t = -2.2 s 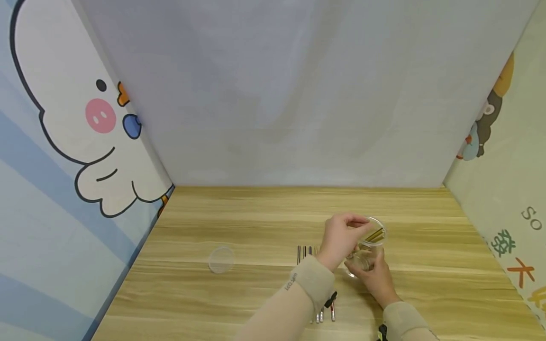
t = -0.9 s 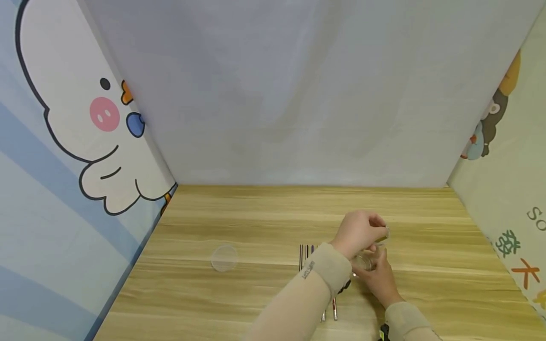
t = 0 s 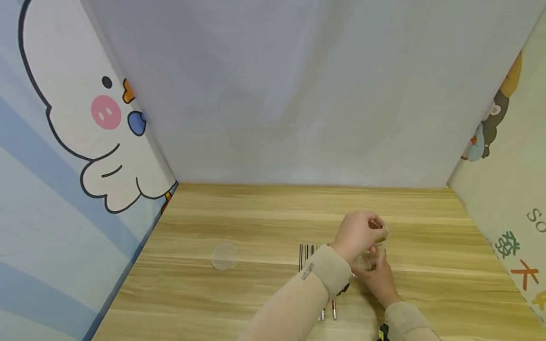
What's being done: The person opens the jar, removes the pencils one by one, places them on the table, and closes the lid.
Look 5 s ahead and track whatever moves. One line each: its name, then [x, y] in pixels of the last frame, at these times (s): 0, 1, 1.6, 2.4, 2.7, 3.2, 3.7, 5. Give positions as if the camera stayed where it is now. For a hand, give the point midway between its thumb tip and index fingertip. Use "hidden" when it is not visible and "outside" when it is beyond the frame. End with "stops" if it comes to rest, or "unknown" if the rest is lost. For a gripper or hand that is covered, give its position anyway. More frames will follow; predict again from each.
black striped pencil: hidden [360, 233] [353, 212] [321, 213] [309, 225] [297, 248] [292, 267] [293, 279]
left hand: [377, 228] [358, 207] [343, 187] [311, 178] [304, 190] [296, 209] [291, 225] [293, 240]
right hand: [352, 252] [353, 245] [356, 236] stops

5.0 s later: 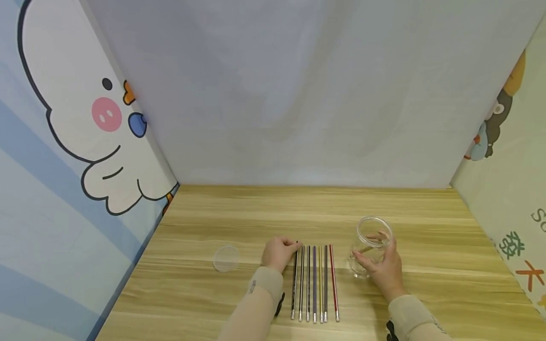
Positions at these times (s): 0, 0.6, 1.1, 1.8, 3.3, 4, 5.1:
black striped pencil: [295, 280] [296, 281] [294, 282] [296, 282] [297, 260] stops
left hand: [295, 241] [294, 244] [294, 245] [293, 245] [320, 222] [340, 222] [373, 238]

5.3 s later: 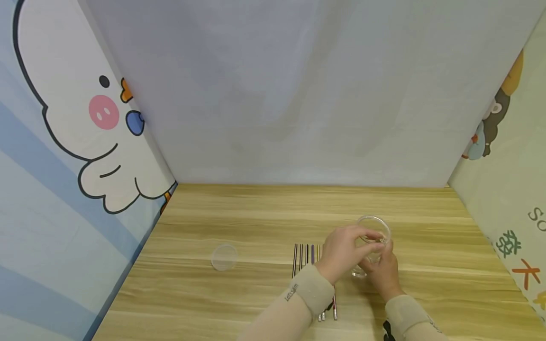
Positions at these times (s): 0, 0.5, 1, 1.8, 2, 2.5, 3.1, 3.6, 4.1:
yellow pencil: hidden hidden hidden hidden [372, 252] [367, 237] [360, 218] [339, 204] [311, 217]
left hand: [373, 237] [375, 237] [375, 238] [371, 236] [370, 231] [359, 213] [342, 195] [323, 180] [306, 186]

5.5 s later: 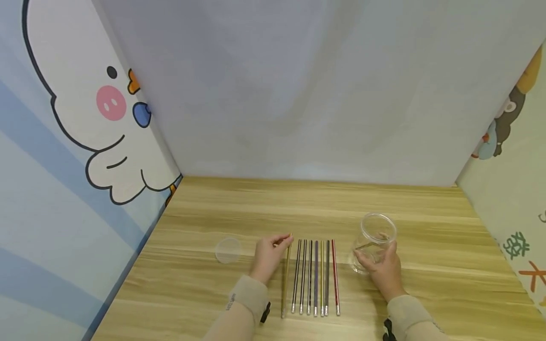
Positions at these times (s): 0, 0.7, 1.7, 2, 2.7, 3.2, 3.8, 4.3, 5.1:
yellow pencil: [286, 277] [290, 277] [292, 277] [292, 277] [293, 278] [296, 255] stops
left hand: [289, 232] [293, 237] [291, 238] [290, 237] [290, 238] [289, 227] [314, 215] [339, 216] [372, 227]

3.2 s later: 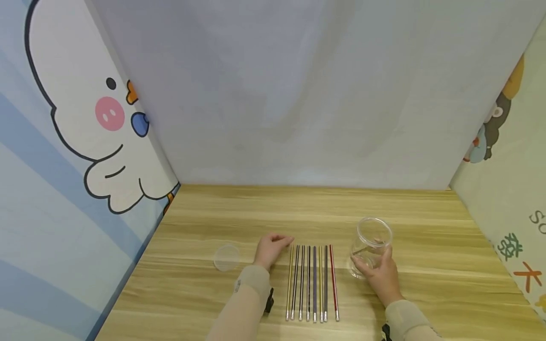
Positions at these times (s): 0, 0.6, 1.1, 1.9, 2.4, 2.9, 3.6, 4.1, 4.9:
left hand: [287, 233] [312, 220] [336, 220] [368, 231] [376, 238] [377, 239] [375, 239] [369, 237] [357, 208]

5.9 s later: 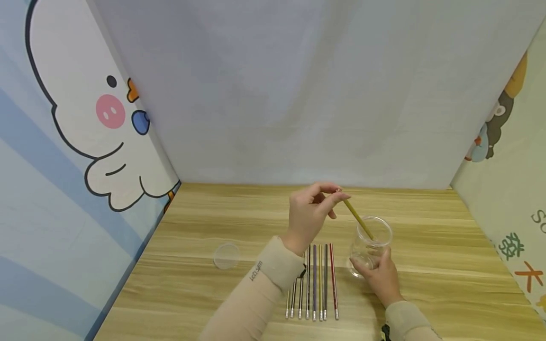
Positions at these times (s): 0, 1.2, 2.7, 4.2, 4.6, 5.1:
yellow pencil: [357, 216] [306, 224] [280, 277] stops
left hand: [338, 193] [304, 189] [288, 229] [287, 237] stops

